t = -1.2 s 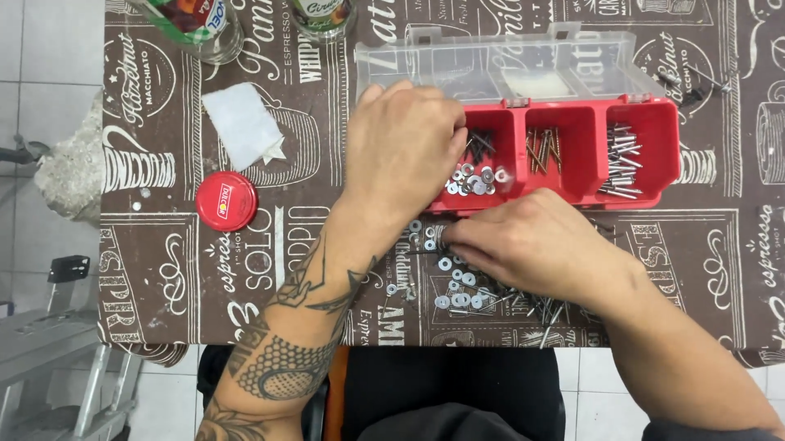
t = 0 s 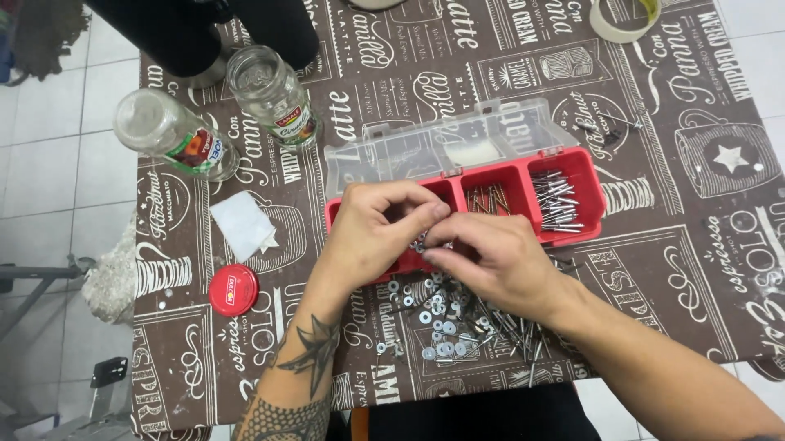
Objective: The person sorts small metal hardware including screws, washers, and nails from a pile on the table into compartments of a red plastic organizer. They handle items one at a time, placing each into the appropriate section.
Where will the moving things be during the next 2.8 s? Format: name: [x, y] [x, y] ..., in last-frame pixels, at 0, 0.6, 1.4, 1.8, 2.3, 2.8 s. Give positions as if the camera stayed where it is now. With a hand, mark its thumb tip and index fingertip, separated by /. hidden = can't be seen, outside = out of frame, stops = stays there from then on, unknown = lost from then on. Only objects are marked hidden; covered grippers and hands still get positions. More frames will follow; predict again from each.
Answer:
small dark metal screw: [422, 245] [448, 208] [450, 206] [451, 207] [452, 214] [445, 226]
left hand: [445, 206]/[449, 211] [444, 206]/[449, 206] [442, 220]/[440, 217] [442, 201]/[452, 197] [450, 212]/[461, 196] [446, 212]/[457, 207]
right hand: [433, 256]/[426, 244] [452, 212]/[446, 202] [463, 200]/[463, 173] [446, 224]/[443, 177] [448, 236]/[436, 175] [446, 241]/[432, 183]

